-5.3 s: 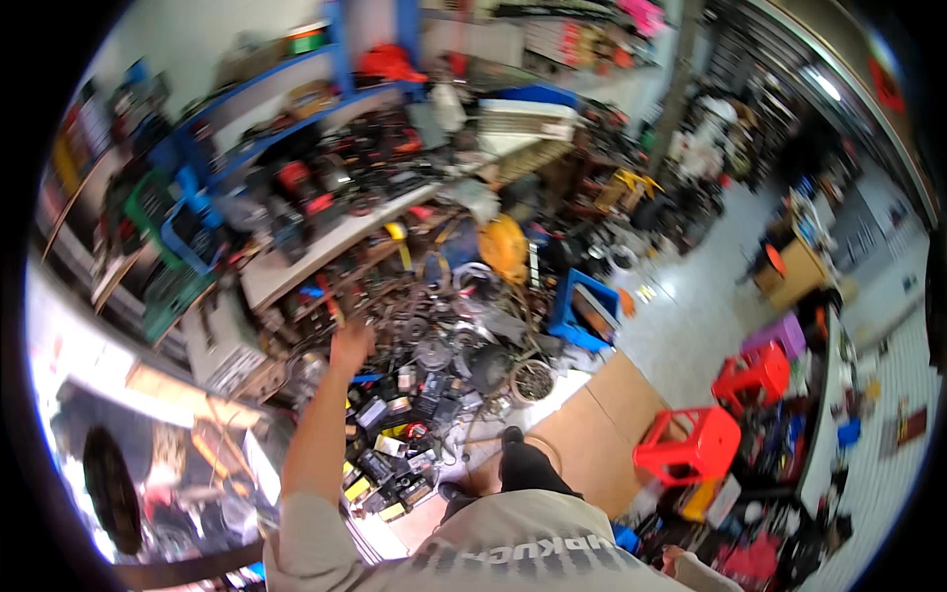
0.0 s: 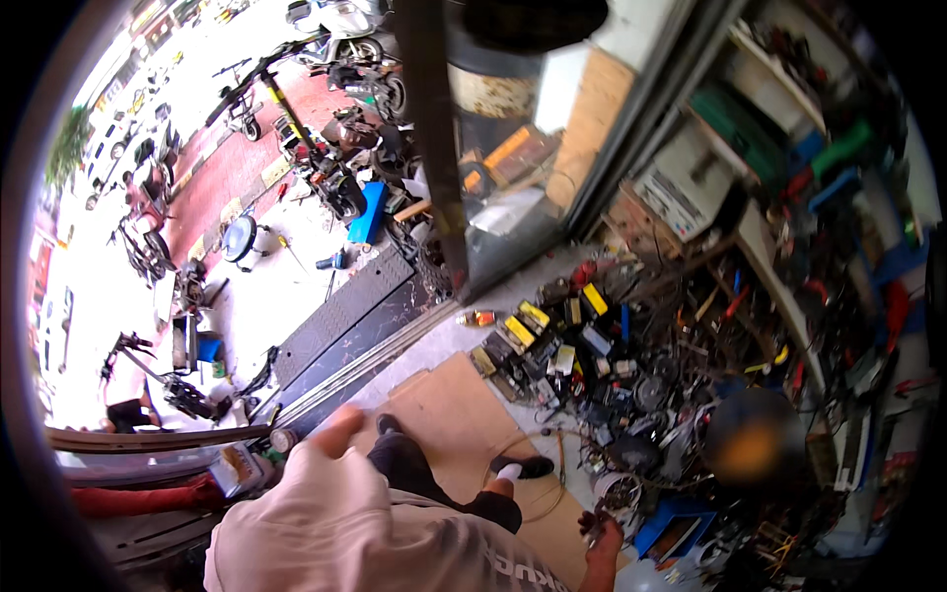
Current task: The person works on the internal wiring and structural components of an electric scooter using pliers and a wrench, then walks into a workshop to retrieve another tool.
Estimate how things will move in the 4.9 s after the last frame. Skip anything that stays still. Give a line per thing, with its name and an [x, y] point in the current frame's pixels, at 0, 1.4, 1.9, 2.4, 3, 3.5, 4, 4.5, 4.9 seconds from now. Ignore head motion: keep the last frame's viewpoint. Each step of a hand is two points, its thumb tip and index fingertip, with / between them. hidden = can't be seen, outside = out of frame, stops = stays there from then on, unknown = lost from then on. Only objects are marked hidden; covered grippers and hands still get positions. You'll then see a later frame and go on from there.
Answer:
large offset ring wrench: [595, 528] [249, 194] [232, 180] [250, 160] [275, 149] [280, 151] [272, 147] [252, 182] [247, 223]
left hand: [370, 422]/[369, 420] [202, 340]/[207, 344] [152, 286]/[157, 293] [167, 247]/[168, 254] [180, 194]/[179, 202] [184, 189]/[183, 196] [186, 187]/[185, 194] [199, 176]/[199, 181] [216, 162]/[217, 167]
right hand: [607, 514]/[600, 512] [252, 181]/[248, 188] [234, 172]/[230, 177] [254, 155]/[251, 156] [281, 147]/[278, 144] [280, 150]/[280, 148] [278, 144]/[276, 144] [257, 179]/[255, 178] [252, 218]/[252, 216]

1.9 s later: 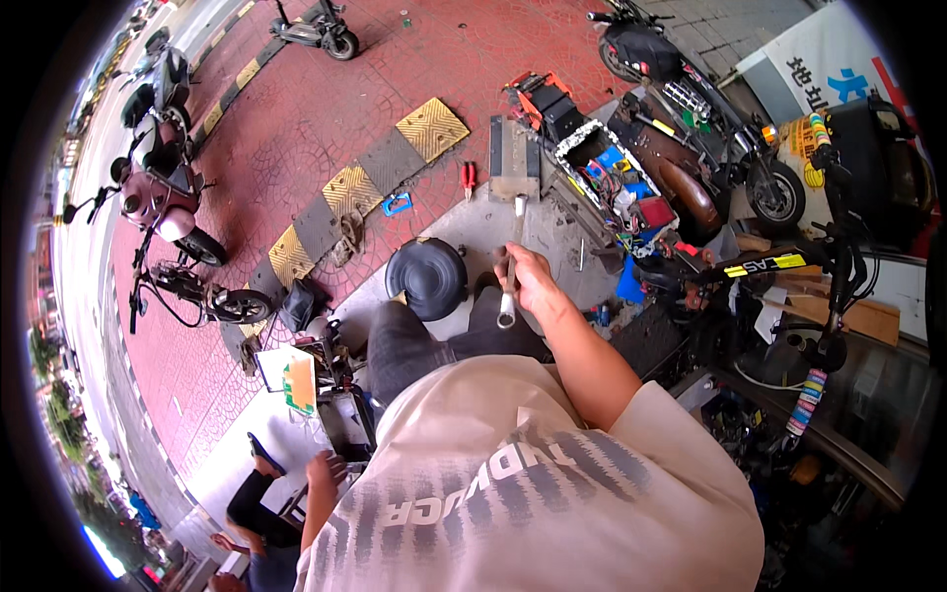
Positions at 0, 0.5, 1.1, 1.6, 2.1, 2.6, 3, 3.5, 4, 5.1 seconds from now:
large offset ring wrench: [512, 263] [484, 173] [494, 128] [490, 126] [507, 135] [474, 206] [536, 331] [594, 527] [676, 523] [787, 429]
left hand: [319, 448]/[327, 446] [296, 355]/[301, 363] [272, 229]/[273, 242] [279, 216]/[280, 229] [280, 210]/[281, 223] [304, 175]/[305, 186] [354, 147]/[353, 155] [533, 223]/[525, 226] [704, 501]/[689, 507] [781, 446]/[774, 438]
right hand: [510, 242]/[499, 252] [487, 158]/[478, 157] [502, 123]/[498, 119] [487, 122]/[483, 117] [506, 124]/[505, 123] [477, 195]/[471, 193] [543, 319]/[538, 313] [599, 523]/[601, 512] [674, 552]/[670, 543] [723, 544]/[720, 543]

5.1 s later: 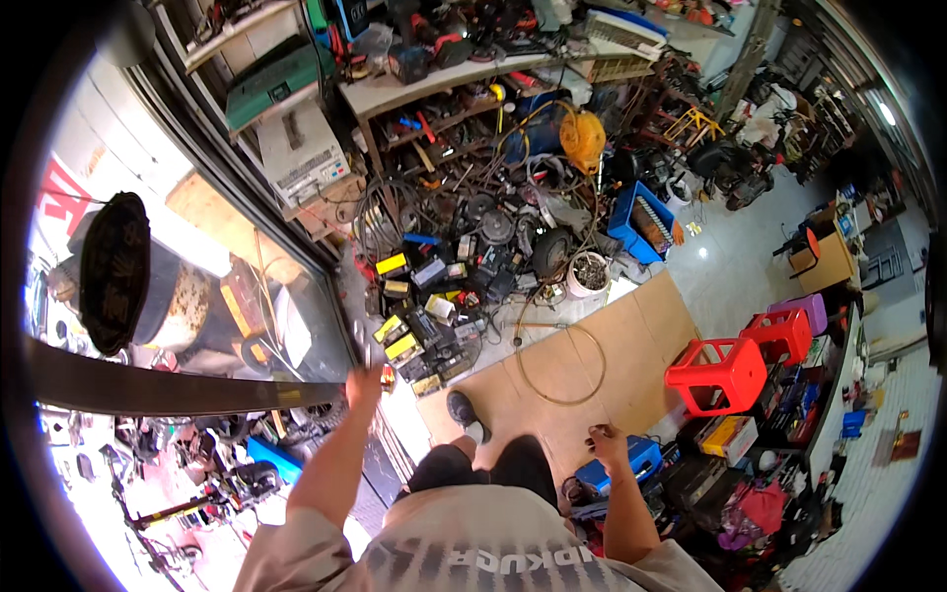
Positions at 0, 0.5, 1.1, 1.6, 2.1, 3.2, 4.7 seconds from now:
large offset ring wrench: [367, 363] [376, 131] [410, 130] [401, 131] [405, 130] [396, 126] [398, 123]
left hand: [403, 360]/[394, 370] [418, 125]/[404, 139] [419, 118]/[406, 114] [409, 121]/[396, 117] [410, 124]/[400, 121] [402, 130]/[391, 125] [409, 129]/[404, 125]
right hand: [609, 431]/[606, 433] [579, 375]/[577, 382] [493, 235]/[494, 240] [447, 175]/[455, 171] [458, 179]/[470, 175] [443, 148]/[436, 154] [481, 153]/[490, 154]

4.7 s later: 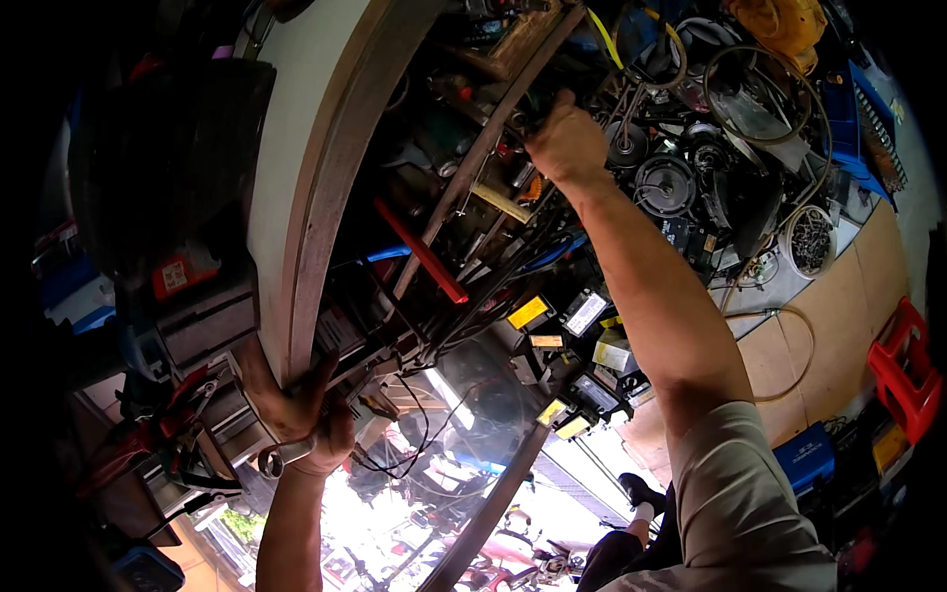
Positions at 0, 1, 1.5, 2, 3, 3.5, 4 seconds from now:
large offset ring wrench: [311, 441] [322, 432] [320, 434] [300, 372] outside hidden hidden
silver combination wrench: hidden hidden [549, 236] [626, 492] outside outside [499, 554]
left hand: [334, 403]/[323, 353] [339, 399]/[325, 354] [341, 397]/[324, 354] [326, 370]/[329, 353] outside outside outside
right hand: [536, 134]/[557, 116] [491, 195]/[497, 199] [532, 255]/[537, 259] [635, 560]/[627, 549] outside outside [505, 558]/[509, 554]

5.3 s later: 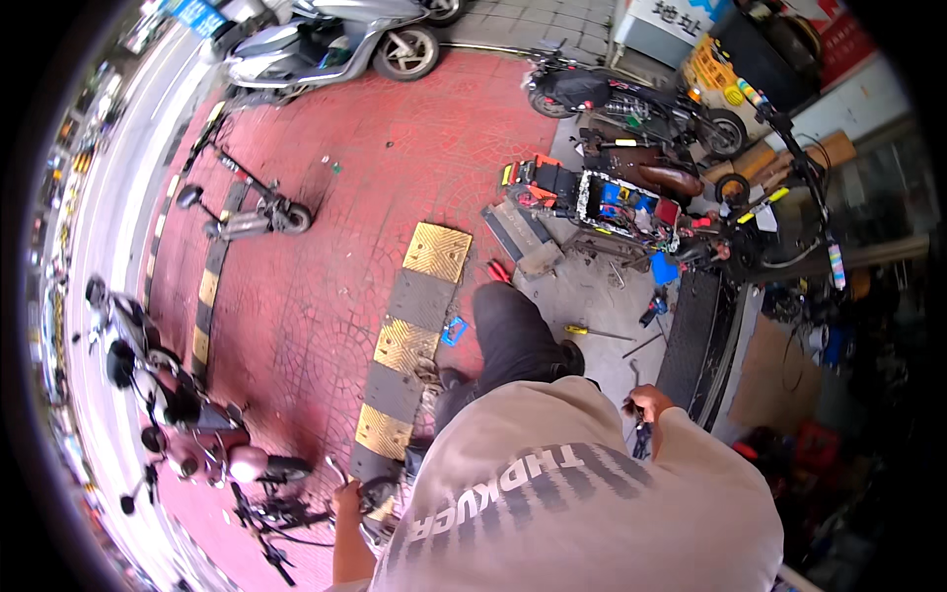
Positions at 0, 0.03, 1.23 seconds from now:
silver combination wrench: [636, 388] [647, 393] [502, 233]
left hand: [358, 481]/[358, 486] [343, 470]/[345, 476] [584, 193]/[594, 198]
right hand: [627, 392]/[622, 399] [629, 398]/[624, 403] [493, 223]/[484, 221]

